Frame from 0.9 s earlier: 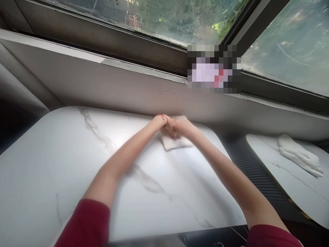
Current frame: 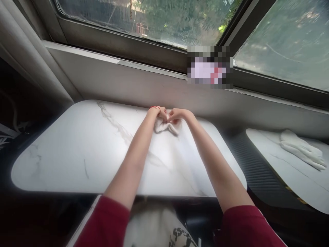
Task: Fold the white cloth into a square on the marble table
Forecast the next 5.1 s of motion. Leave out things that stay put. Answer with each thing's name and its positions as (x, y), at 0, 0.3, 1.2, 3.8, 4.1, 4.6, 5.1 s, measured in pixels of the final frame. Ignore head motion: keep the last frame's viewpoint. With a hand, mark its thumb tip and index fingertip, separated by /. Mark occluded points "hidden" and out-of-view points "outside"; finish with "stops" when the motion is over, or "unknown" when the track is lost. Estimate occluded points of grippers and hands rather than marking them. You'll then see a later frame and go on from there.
white cloth: (168, 126) (162, 140) (138, 171) hidden hidden (110, 123) (122, 169)
left hand: (165, 123)/(166, 116) (160, 136)/(155, 129) (134, 175)/(127, 172) unknown
right hand: (168, 123)/(172, 120) (161, 139)/(164, 136) (138, 177)/(138, 168) unknown

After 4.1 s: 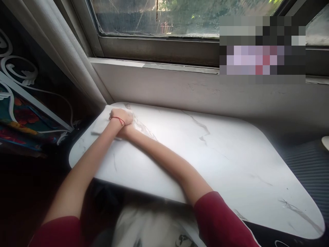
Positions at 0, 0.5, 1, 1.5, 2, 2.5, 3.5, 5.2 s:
white cloth: hidden (135, 122) (144, 167) (169, 152) (167, 119) (167, 118) (179, 151) (214, 135)

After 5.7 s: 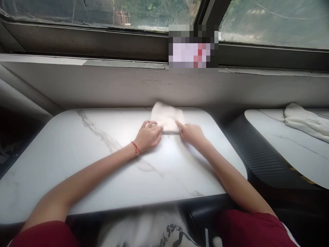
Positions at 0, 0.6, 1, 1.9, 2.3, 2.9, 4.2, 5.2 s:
white cloth: (167, 118) (187, 173) (183, 136) (205, 128) (212, 155) (181, 115) (184, 167) (164, 126)
left hand: (160, 133)/(163, 131) (168, 150)/(180, 150) (167, 140)/(170, 139) (184, 133)/(190, 130) (187, 137)/(194, 141) (173, 121)/(172, 124) (179, 158)/(180, 153) (160, 121)/(159, 119)
right hand: (183, 129)/(178, 123) (177, 166)/(185, 175) (191, 144)/(192, 151) (192, 132)/(192, 134) (192, 141)/(191, 150) (179, 132)/(177, 124) (180, 147)/(185, 157) (173, 134)/(166, 125)

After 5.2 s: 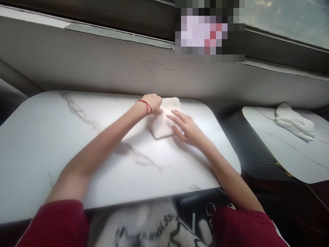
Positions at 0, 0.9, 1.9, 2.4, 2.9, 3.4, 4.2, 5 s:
white cloth: (164, 118) (146, 156) (129, 112) (130, 111) (131, 133) (122, 178) (94, 137) (83, 105)
left hand: (159, 113)/(157, 110) (136, 146)/(135, 146) (119, 135)/(124, 131) (118, 133)/(121, 125) (120, 137)/(122, 137) (124, 163)/(110, 170) (92, 128)/(97, 127) (91, 118)/(92, 107)
right hand: (173, 127)/(166, 118) (163, 158)/(150, 158) (150, 133)/(141, 125) (152, 134)/(144, 128) (149, 138)/(142, 133) (143, 170)/(138, 171) (118, 157)/(106, 150) (96, 139)/(93, 125)

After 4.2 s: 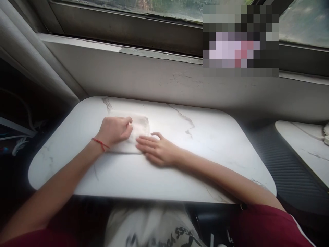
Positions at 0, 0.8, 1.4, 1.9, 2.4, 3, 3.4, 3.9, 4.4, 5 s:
white cloth: (128, 134) (120, 106) (100, 121) (80, 134) (117, 109) (126, 166) (122, 149) (140, 113) (139, 125) (145, 157)
left hand: (127, 126)/(129, 126) (126, 118)/(126, 109) unknown
right hand: (147, 154)/(136, 147) (128, 136)/(125, 124) (111, 164)/(109, 154) (106, 157)/(107, 147) (122, 135)/(126, 124) (140, 170)/(147, 172) (138, 159)/(135, 158) (142, 130)/(137, 123) (145, 135)/(148, 136) (144, 153)/(153, 154)

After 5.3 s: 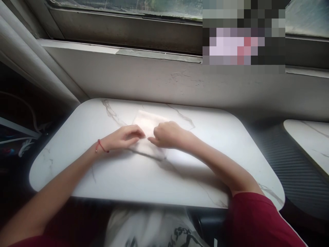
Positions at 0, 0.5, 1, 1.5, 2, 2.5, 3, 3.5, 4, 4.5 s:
white cloth: (150, 135) (144, 115) (151, 135) (161, 170) (164, 153) (163, 122) (160, 117) (184, 173) (189, 164) (191, 120)
left hand: (139, 139)/(145, 138) (139, 134)/(145, 129) (141, 143)/(146, 142) (145, 150)/(150, 152) (146, 142)/(152, 140) (146, 143)/(154, 134) (145, 142)/(153, 134) (154, 170)/(166, 159) (176, 156)/(168, 156) (184, 135)/(184, 134)
right hand: (151, 139)/(159, 141) (153, 123)/(155, 119) (154, 145)/(157, 141) (156, 169)/(161, 166) (162, 145)/(169, 149) (165, 130)/(165, 129) (164, 121)/(163, 123) (178, 163)/(181, 166) (193, 151)/(193, 158) (197, 128)/(191, 122)

